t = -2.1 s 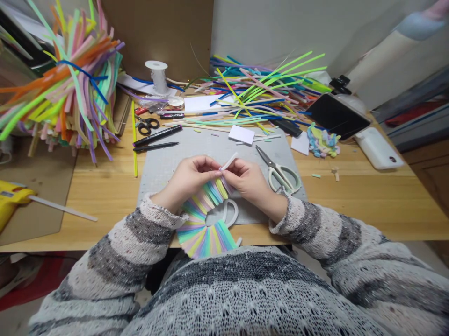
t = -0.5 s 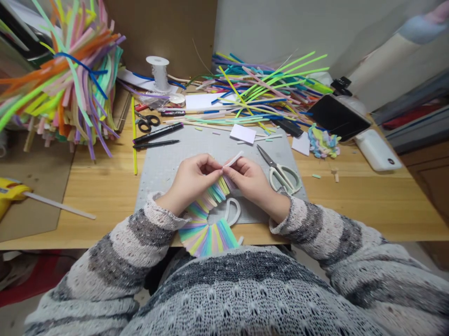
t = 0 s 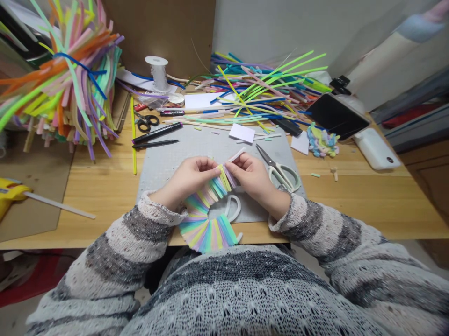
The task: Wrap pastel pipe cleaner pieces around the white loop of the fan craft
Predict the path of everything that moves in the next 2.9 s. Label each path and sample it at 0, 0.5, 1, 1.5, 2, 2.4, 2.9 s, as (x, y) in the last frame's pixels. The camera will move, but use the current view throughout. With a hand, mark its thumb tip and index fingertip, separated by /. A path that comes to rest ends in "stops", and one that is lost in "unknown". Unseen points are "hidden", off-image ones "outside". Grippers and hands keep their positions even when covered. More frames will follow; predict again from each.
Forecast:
pastel pipe cleaner fan craft: (203, 210) (204, 211) (203, 208) (200, 191) stops
left hand: (225, 172)/(220, 173) (224, 174)/(220, 175) (220, 165)/(219, 173) (213, 166)/(211, 169) (208, 156)/(205, 167) (203, 152)/(206, 163) (203, 154)/(207, 164)
right hand: (222, 165)/(226, 166) (222, 168)/(225, 169) (227, 162)/(230, 164) (233, 153)/(236, 156) stops

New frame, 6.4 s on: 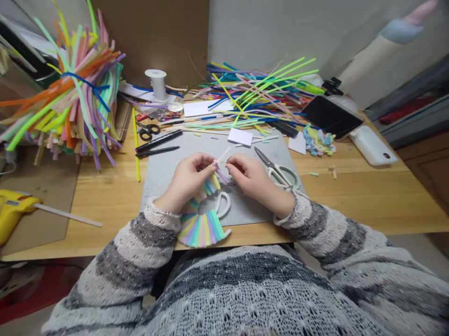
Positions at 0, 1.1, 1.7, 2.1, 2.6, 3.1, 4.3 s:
pastel pipe cleaner fan craft: (200, 209) (201, 207) (206, 207) (208, 210) (208, 212) stops
peach pipe cleaner: (282, 185) (276, 170) (278, 170) (287, 175) (286, 179) (289, 181) (276, 164)
left hand: (219, 167)/(218, 163) (229, 166)/(226, 164) (229, 158)/(223, 159) (228, 163)/(223, 161) (231, 166)/(226, 164) (229, 164)/(225, 165) (234, 171)/(228, 172)
right hand: (226, 168)/(224, 172) (229, 167)/(232, 170) (232, 164)/(230, 169) (231, 165)/(230, 168) (231, 166)/(232, 169) stops

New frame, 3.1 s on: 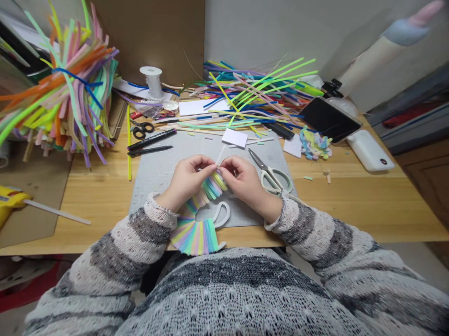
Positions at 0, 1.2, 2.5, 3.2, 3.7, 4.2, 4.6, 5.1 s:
peach pipe cleaner: (277, 186) (265, 169) (241, 129) (187, 135) (176, 133) (172, 153) (174, 148) (136, 162)
left hand: (218, 167)/(215, 167) (222, 174)/(217, 174) (217, 177)/(218, 183) (217, 175)/(207, 170) (221, 175)/(214, 173) (219, 173)/(216, 173) (218, 171)/(215, 172) (221, 173)/(217, 174)
right hand: (221, 170)/(222, 173) (223, 171)/(223, 174) (225, 188)/(218, 183) (219, 180)/(217, 184) (217, 176)/(219, 184) (218, 174)/(223, 183) (217, 174)/(221, 183) (220, 170)/(225, 179)

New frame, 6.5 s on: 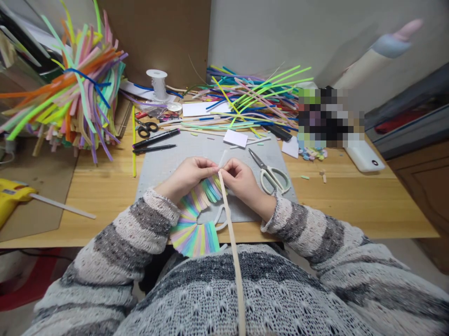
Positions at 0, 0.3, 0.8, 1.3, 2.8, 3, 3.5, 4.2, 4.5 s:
pastel pipe cleaner fan craft: (196, 215) (196, 215) (196, 214) (198, 209) (197, 209) (197, 209) (196, 210) (195, 202) (194, 201)
peach pipe cleaner: (234, 247) (240, 247) (243, 244) (243, 241) (249, 242) (248, 242) (249, 242) (242, 211) (250, 183)
small white rectangular card: (236, 138) (236, 138) (236, 138) (236, 138) (233, 163) (231, 163) (231, 164) (214, 145) (214, 144)
left hand: (221, 171)/(218, 171) (221, 170)/(218, 171) (219, 165)/(214, 170) (217, 162)/(211, 166) (217, 165)/(213, 165) (217, 166)/(214, 166) (217, 169)/(213, 170) (205, 153)/(201, 157) (204, 152)/(199, 156)
right hand: (217, 171)/(226, 176) (217, 171)/(225, 175) (225, 169)/(221, 168) (225, 170)/(220, 170) (232, 156)/(234, 158) (230, 157)/(233, 158) (229, 158)/(231, 158) (214, 172)/(222, 177) (221, 165)/(228, 168)

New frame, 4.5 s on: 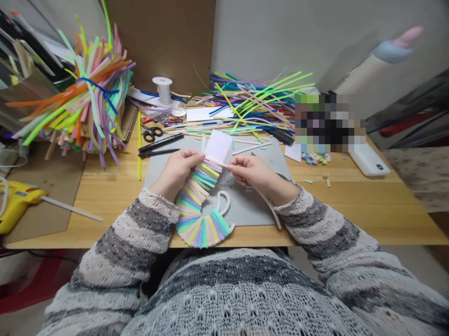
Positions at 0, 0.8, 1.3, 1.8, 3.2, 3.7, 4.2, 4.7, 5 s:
pastel pipe cleaner fan craft: (199, 204) (198, 208) (200, 215) stops
peach pipe cleaner: (254, 187) (216, 178) (213, 165) (218, 170) (215, 178) (214, 177) (215, 174) (215, 173) (213, 177)
small white rectangular card: (218, 148) (231, 170) (223, 177) (222, 180) hidden (225, 173) (225, 170) (225, 168) (224, 164)
left hand: (209, 156)/(204, 160) (213, 170)/(209, 169) (211, 178)/(213, 181) (211, 176)/(210, 179) (210, 175)/(209, 178) (211, 176)/(211, 178) (214, 173)/(214, 176) (215, 174)/(214, 177) (212, 167)/(211, 172)
right hand: (225, 168)/(231, 171) (228, 181)/(228, 178) (214, 169)/(217, 164) (218, 173)/(217, 171) (218, 181)/(218, 183) (218, 184)/(213, 183) (217, 182)/(213, 182) (216, 181)/(215, 186) (217, 179)/(214, 179)

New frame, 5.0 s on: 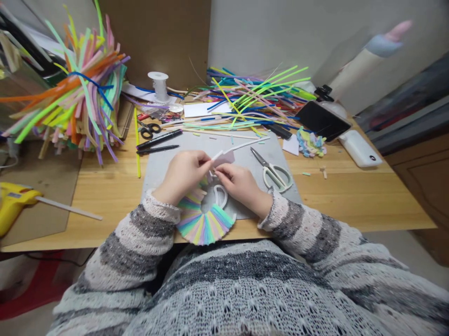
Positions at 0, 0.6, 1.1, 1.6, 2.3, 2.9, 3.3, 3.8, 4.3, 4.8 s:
pastel pipe cleaner fan craft: (202, 207) (198, 198) (198, 198) (198, 198) (202, 210) stops
peach pipe cleaner: (213, 173) (212, 160) (212, 164) (212, 164) (220, 172) (216, 167) stops
small white rectangular card: (223, 159) (218, 147) (219, 150) (221, 150) (229, 181) (220, 176) stops
left hand: (211, 162)/(211, 167) (206, 150)/(204, 155) (208, 152)/(201, 161) (209, 154)/(203, 162) (219, 176)/(216, 177) (214, 171)/(209, 174) (213, 173)/(211, 174) (212, 170)/(212, 173) stops
right hand: (217, 174)/(213, 175) (220, 170)/(219, 172) (220, 172)/(217, 174) (221, 174)/(217, 176) (222, 174)/(230, 176) (219, 162)/(219, 169) (219, 160)/(221, 168) (219, 160)/(221, 168) (217, 162)/(217, 170) (220, 169)/(220, 170)

